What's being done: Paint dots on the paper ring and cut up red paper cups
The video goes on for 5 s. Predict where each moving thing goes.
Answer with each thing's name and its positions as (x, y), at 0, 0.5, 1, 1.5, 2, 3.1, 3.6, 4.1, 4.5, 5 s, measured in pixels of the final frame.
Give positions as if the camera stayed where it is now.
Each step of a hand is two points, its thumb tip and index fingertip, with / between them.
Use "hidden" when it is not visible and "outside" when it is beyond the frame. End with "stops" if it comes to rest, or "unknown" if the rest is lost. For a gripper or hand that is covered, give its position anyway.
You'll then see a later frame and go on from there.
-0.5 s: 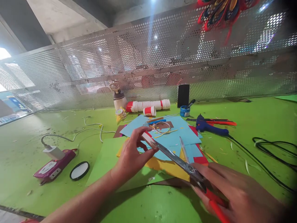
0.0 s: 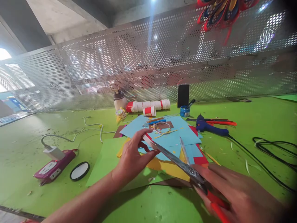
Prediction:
red and yellow handled scissors: (197, 177) (197, 175) (198, 177) (198, 177) (197, 176) (199, 174) (198, 174) (205, 160) (207, 164) (199, 167)
left hand: (155, 149)/(152, 132) (156, 150)/(152, 130) (156, 150)/(152, 130) (156, 150)/(151, 130) (157, 150)/(152, 131) (155, 150)/(153, 133) (162, 155)/(157, 138) (159, 155)/(152, 134) (159, 152)/(151, 136) (156, 145)/(146, 132)
right hand: (207, 191)/(189, 171) (214, 189)/(192, 170) (209, 192)/(192, 172) (206, 192)/(191, 172) (208, 191)/(192, 171) (214, 185)/(196, 176) (202, 184)/(186, 173) (206, 170)/(195, 161) (208, 171)/(192, 160) (206, 179)/(191, 160)

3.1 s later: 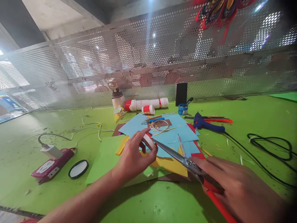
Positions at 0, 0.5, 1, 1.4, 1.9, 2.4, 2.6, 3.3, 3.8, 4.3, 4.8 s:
red and yellow handled scissors: (196, 169) (195, 169) (202, 156) (204, 159) (196, 163) (206, 155) (199, 158) (193, 159) (190, 152) (186, 141) (196, 133)
cut red and white paper cup base: (148, 142) (150, 143) (150, 143) (150, 142) (145, 136) (145, 138) (147, 140) (150, 141) (155, 144) (164, 149) (172, 144)
left hand: (154, 147)/(151, 130) (160, 151)/(156, 135) (158, 151)/(151, 131) (157, 149)/(149, 133) (154, 141)/(144, 130) (152, 146)/(145, 127) (156, 148)/(143, 121) (161, 151)/(150, 131) (146, 143)/(153, 130) (159, 146)/(158, 127) (161, 133)/(172, 131)
right hand: (211, 179)/(193, 171) (199, 178)/(184, 168) (203, 165)/(192, 157) (205, 165)/(190, 156) (203, 173)/(189, 155) (201, 162)/(194, 155) (196, 163)/(186, 156) (191, 163)/(183, 153) (189, 162)/(183, 150) (169, 149)/(170, 144) (179, 141)/(178, 132)

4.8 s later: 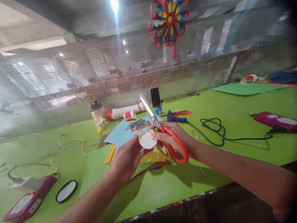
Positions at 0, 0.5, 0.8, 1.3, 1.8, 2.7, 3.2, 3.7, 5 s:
red and yellow handled scissors: (161, 128) (160, 130) (161, 130) (161, 133) (163, 140) (162, 136) (167, 132) (170, 138) (170, 138)
cut red and white paper cup base: (148, 140) (150, 142) (151, 143) (149, 144) (148, 145) (151, 144) (140, 138) (125, 132) (127, 132)
left hand: (139, 134)/(148, 130) (143, 137)/(156, 136) (145, 138)/(158, 138) (144, 139)/(154, 140) (141, 138)/(150, 141) (150, 145)/(149, 137) (141, 139)/(139, 130) (126, 130)/(125, 121) (127, 131)/(126, 122)
right hand: (150, 136)/(151, 130) (151, 139)/(152, 135) (152, 138)/(152, 133) (150, 138)/(153, 138) (153, 151)/(153, 133) (152, 146)/(152, 132) (157, 142)/(154, 131) (169, 146)/(162, 134) (176, 139)/(165, 134)

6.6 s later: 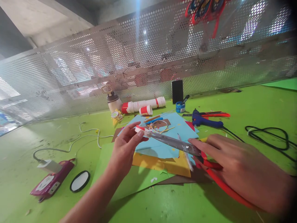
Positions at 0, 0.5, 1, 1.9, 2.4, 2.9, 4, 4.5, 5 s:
red and yellow handled scissors: (199, 153) (201, 154) (203, 154) (206, 156) hidden hidden hidden (207, 157) (206, 157)
cut red and white paper cup base: (143, 131) (146, 132) (145, 133) (148, 135) stops
left hand: (144, 130)/(141, 122) (145, 131)/(146, 126) (145, 131)/(146, 125) (147, 132)/(151, 128) (146, 132)/(151, 128) (146, 132)/(150, 128) (147, 133)/(149, 126) stops

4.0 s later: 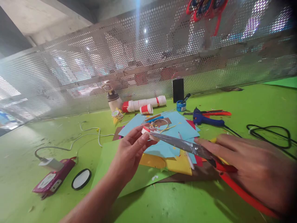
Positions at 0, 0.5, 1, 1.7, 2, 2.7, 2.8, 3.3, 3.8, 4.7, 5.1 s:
red and yellow handled scissors: hidden (208, 155) (208, 155) (208, 158) (209, 153) (198, 145) (195, 146) (189, 151) (202, 170) stops
cut red and white paper cup base: (149, 133) (149, 133) (149, 133) (149, 133) (147, 130) (149, 133) (148, 132) (148, 132) (160, 139) (167, 147) (168, 150)
left hand: (149, 131)/(151, 125) (148, 132)/(151, 125) (149, 132)/(150, 124) (151, 133)/(149, 124) (148, 130)/(145, 121) (143, 130)/(147, 124) (143, 130)/(148, 123) (143, 129)/(147, 124) (158, 146)/(155, 124) (173, 160)/(165, 131) (176, 162)/(168, 138)

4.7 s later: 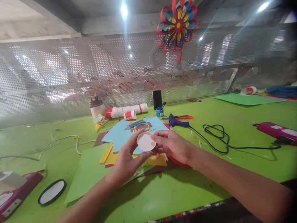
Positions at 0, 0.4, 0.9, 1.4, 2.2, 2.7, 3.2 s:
left hand: (151, 151)/(145, 130) (153, 153)/(148, 135) (155, 152)/(151, 133) (157, 151)/(155, 132) (155, 151)/(150, 133) (151, 149)/(149, 130) (148, 146)/(147, 129)
right hand: (151, 137)/(150, 142) (155, 126)/(152, 142) (150, 136)/(146, 139) (154, 132)/(152, 139) stops

